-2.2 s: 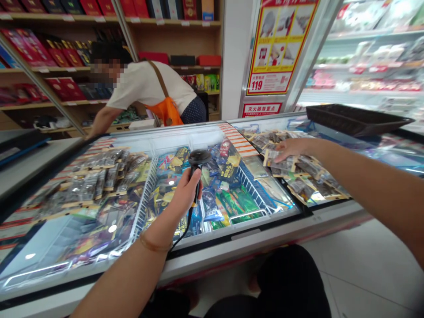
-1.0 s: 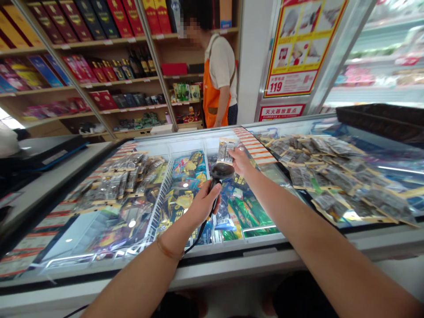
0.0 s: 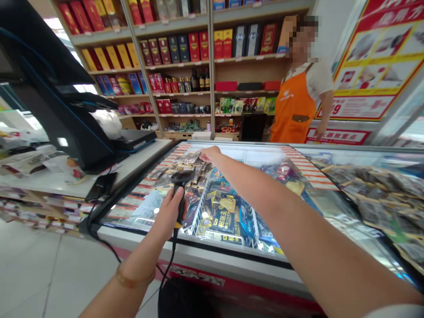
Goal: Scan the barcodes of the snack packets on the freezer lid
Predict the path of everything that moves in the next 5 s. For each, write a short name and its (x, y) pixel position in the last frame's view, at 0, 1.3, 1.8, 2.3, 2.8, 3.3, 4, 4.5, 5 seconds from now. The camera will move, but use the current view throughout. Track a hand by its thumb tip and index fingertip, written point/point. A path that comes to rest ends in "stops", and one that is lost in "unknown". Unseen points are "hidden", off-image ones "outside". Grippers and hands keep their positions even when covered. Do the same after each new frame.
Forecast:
black handheld barcode scanner: (180, 184) (265, 177) (268, 180) (274, 182) (276, 183) (257, 175) (180, 175) (226, 175) (273, 174)
clear snack packet with tan edges: hidden (367, 204) (277, 164) (275, 166) (276, 165) (269, 170) (197, 162) hidden hidden
left hand: (185, 186)/(183, 198) (272, 182)/(262, 188) (276, 183)/(264, 190) (281, 187)/(268, 193) (283, 189)/(270, 194) (265, 174)/(256, 184) (185, 174)/(186, 182) (232, 175)/(226, 184) (281, 175)/(270, 184)
right hand: (198, 151)/(201, 149) (358, 207)/(371, 204) (275, 164)/(276, 163) (275, 162)/(276, 166) (275, 162)/(277, 166) (267, 164)/(275, 171) (192, 169)/(198, 168) (235, 170)/(238, 168) unknown

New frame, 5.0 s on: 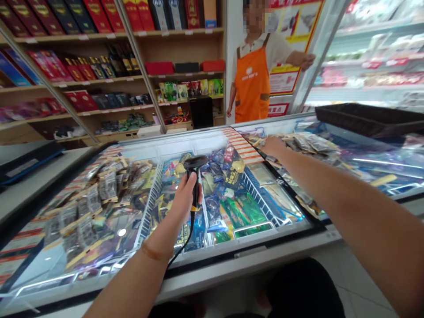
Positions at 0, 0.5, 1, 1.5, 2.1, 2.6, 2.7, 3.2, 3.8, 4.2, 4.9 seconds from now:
black handheld barcode scanner: (193, 170) (194, 173) (197, 175) (204, 175) (204, 176) (168, 170) (152, 169) (91, 196) (187, 165) (192, 171) (194, 174)
clear snack packet with tan edges: hidden (260, 138) (211, 151) (211, 153) (211, 153) (199, 159) (186, 157) (110, 167) hidden hidden hidden
clear snack packet with tan edges: hidden hidden hidden hidden hidden hidden hidden hidden hidden (271, 151) (240, 144)
left hand: (198, 170)/(196, 180) (198, 176)/(195, 187) (201, 179)/(197, 187) (206, 182)/(203, 189) (206, 182)/(202, 190) (173, 169)/(174, 182) (157, 171)/(159, 184) (96, 200)/(104, 212) (191, 166)/(190, 175) (197, 174)/(194, 182) (198, 179)/(193, 187)

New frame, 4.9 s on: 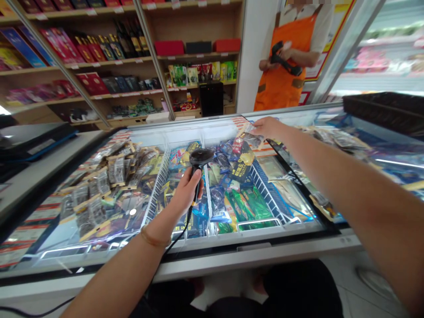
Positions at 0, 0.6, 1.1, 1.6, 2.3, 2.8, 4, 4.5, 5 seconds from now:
black handheld barcode scanner: (199, 163) (200, 164) (206, 165) (208, 164) (204, 165) (108, 161) (208, 155) (203, 161) (201, 160)
clear snack packet with tan edges: (250, 134) (214, 144) (216, 141) (215, 142) (214, 143) (151, 161) hidden hidden hidden
left hand: (203, 168)/(199, 177) (200, 170)/(199, 176) (208, 174)/(203, 182) (208, 175)/(205, 180) (209, 176)/(205, 178) (113, 166)/(120, 178) (213, 158)/(209, 170) (208, 167)/(203, 176) (206, 167)/(202, 175)
right hand: (249, 133)/(253, 131) (212, 140)/(215, 142) (216, 137)/(218, 138) (214, 138)/(217, 138) (214, 139)/(219, 140) (146, 157)/(159, 156) (274, 139)/(278, 135) unknown

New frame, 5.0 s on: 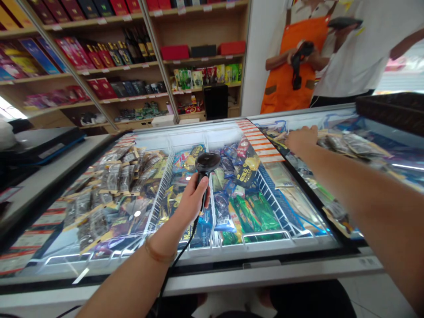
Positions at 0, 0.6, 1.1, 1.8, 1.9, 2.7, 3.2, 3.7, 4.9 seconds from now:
black handheld barcode scanner: (206, 168) (203, 167) (205, 169) (206, 168) (206, 169) (216, 172) (217, 172) (209, 168) (120, 171)
clear snack packet with tan edges: hidden (226, 167) (222, 160) (226, 140) (226, 145) (226, 147) (225, 147) (228, 147) hidden
left hand: (211, 176)/(207, 183) (207, 174)/(204, 182) (209, 175)/(205, 182) (210, 175)/(206, 183) (211, 176)/(206, 184) (217, 181)/(213, 187) (218, 183)/(214, 189) (213, 178)/(209, 184) (115, 166)/(133, 176)

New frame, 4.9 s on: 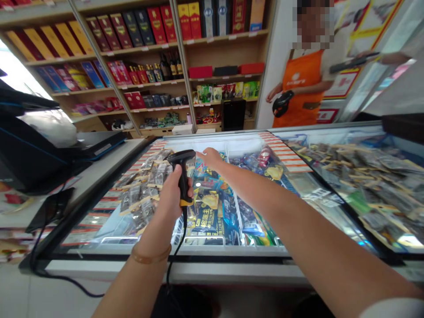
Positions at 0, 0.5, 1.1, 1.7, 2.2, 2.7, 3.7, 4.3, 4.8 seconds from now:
black handheld barcode scanner: (182, 166) (249, 165) (249, 172) (243, 171) (254, 174) (266, 175) (206, 168) (191, 179) (260, 166)
clear snack packet with tan edges: hidden hidden (305, 148) (262, 163) (265, 155) (261, 153) (218, 171) hidden hidden
left hand: (181, 161)/(187, 172) (256, 162)/(250, 173) (254, 170)/(249, 182) (250, 170)/(243, 179) (262, 178)/(252, 187) (273, 185)/(261, 191) (210, 167)/(207, 178) (195, 179)/(196, 188) (268, 165)/(257, 178)
right hand: (193, 153)/(200, 158) (302, 154)/(302, 152) (308, 149)/(312, 150) (263, 154)/(269, 156) (264, 151)/(264, 153) (259, 153)/(258, 152) (215, 173)/(222, 174) (198, 176)/(205, 178) (318, 153)/(317, 155)

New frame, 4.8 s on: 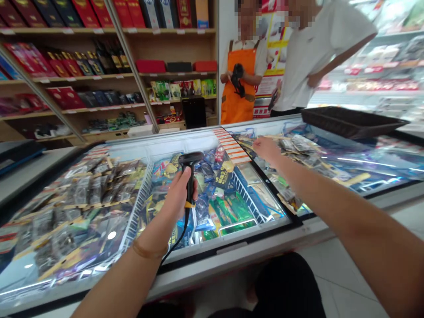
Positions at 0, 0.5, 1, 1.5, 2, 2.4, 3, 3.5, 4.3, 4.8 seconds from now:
black handheld barcode scanner: (189, 166) (187, 171) (188, 174) (192, 173) (198, 173) (201, 173) (200, 173) (120, 171) (113, 182) (197, 164)
clear snack packet with tan edges: hidden (281, 143) (215, 170) (212, 160) (209, 151) (210, 151) (209, 152) (157, 175) hidden hidden
left hand: (192, 164)/(191, 178) (192, 174)/(188, 183) (193, 175)/(190, 184) (197, 178)/(193, 187) (201, 181)/(197, 190) (202, 181)/(199, 189) (203, 180)/(199, 188) (122, 173)/(129, 186) (117, 178)/(125, 190) (201, 162)/(199, 173)
right hand: (253, 146)/(253, 147) (283, 150)/(287, 148) (221, 171)/(221, 171) unknown

